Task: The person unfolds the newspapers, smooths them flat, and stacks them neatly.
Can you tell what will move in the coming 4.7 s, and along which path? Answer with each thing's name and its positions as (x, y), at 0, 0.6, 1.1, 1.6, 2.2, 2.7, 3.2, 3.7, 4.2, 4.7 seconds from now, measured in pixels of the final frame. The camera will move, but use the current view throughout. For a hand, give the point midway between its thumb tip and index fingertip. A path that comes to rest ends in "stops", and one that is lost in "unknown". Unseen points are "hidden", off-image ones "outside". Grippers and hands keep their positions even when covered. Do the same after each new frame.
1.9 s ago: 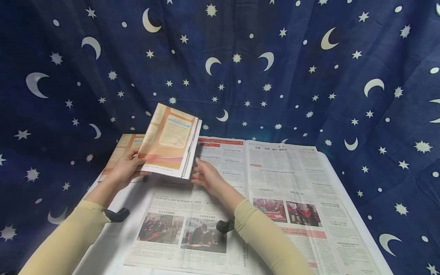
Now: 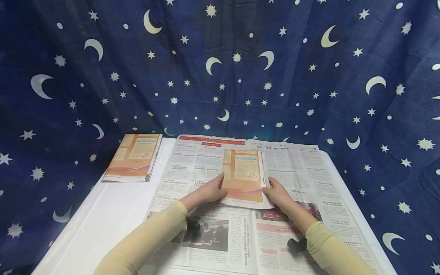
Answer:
newspaper with orange back page: (245, 177) (245, 178) (245, 178) (245, 178) (245, 179) (244, 176) (243, 176) (231, 172) (224, 172) (224, 174)
left hand: (228, 182) (235, 189) (240, 200) (240, 200) (236, 188) (221, 174) (219, 177) (202, 173) (180, 177) (180, 182)

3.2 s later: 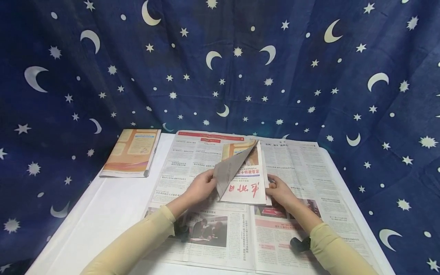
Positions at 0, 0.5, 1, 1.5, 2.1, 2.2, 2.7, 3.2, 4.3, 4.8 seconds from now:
newspaper with orange back page: (243, 173) (231, 169) (224, 169) (224, 170) (227, 176) stops
left hand: (219, 174) (202, 170) (179, 173) (179, 178) (190, 171) (192, 172) (191, 175) (193, 168) (190, 163) (190, 162)
right hand: (267, 183) (267, 182) (269, 181) (270, 180) (276, 184) (276, 183) (271, 189) (273, 189) (268, 174) (266, 168)

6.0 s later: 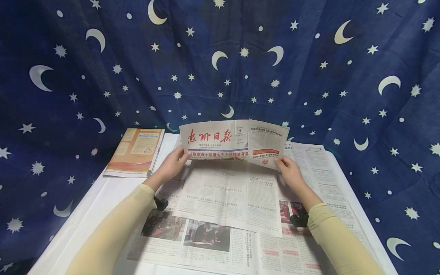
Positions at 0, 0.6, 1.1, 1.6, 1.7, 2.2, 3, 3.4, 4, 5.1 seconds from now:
newspaper with orange back page: (231, 174) (236, 186) (241, 190) (238, 196) (238, 197) (238, 198) stops
left hand: (192, 149) (199, 155) (201, 156) (201, 157) (201, 158) (203, 158) (241, 187) unknown
right hand: (277, 161) (283, 154) (281, 165) (281, 177) (280, 177) (281, 176) (281, 173) (282, 171) (281, 171) (276, 170)

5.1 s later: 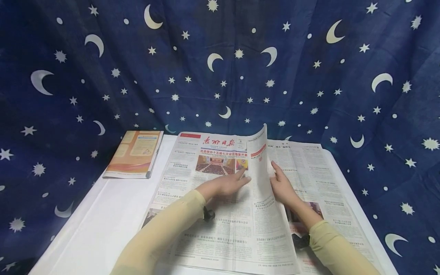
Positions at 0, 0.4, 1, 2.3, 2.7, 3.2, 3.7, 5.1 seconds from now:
newspaper with orange back page: (236, 200) (238, 199) (246, 197) (235, 194) (241, 196) (247, 197) stops
left hand: (249, 173) (248, 165) (235, 158) (175, 131) (169, 136) (166, 160) (163, 173) (161, 177)
right hand: (273, 168) (265, 166) (271, 167) (323, 161) (342, 162) (349, 175) (349, 192) (349, 198)

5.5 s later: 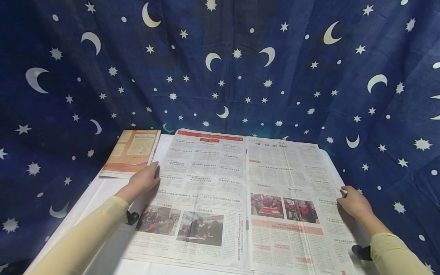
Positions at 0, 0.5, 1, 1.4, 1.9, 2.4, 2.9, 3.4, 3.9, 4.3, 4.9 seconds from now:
left hand: (158, 171) (187, 175) (194, 184) (193, 185) (191, 185) (156, 168) (124, 166) (120, 170) (113, 172) (108, 170) (110, 156)
right hand: (347, 195) (307, 183) (280, 195) (280, 197) unknown

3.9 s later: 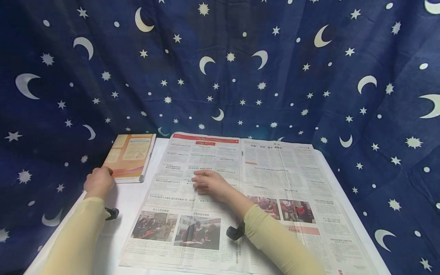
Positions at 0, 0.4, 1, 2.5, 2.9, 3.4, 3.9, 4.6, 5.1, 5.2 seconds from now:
newspaper with orange back page: (129, 157) (129, 157) (130, 151) (227, 169) (235, 176) (237, 180) (237, 181) (235, 178) (233, 175) (231, 174)
left hand: (107, 177) (102, 175) (104, 161) (206, 175) (217, 183) (220, 189) (220, 194) (220, 196) (220, 195) (220, 192)
right hand: (196, 176) (185, 179) (187, 179) (246, 175) (255, 183) (257, 185) (257, 183) (253, 186) (241, 192) (239, 191)

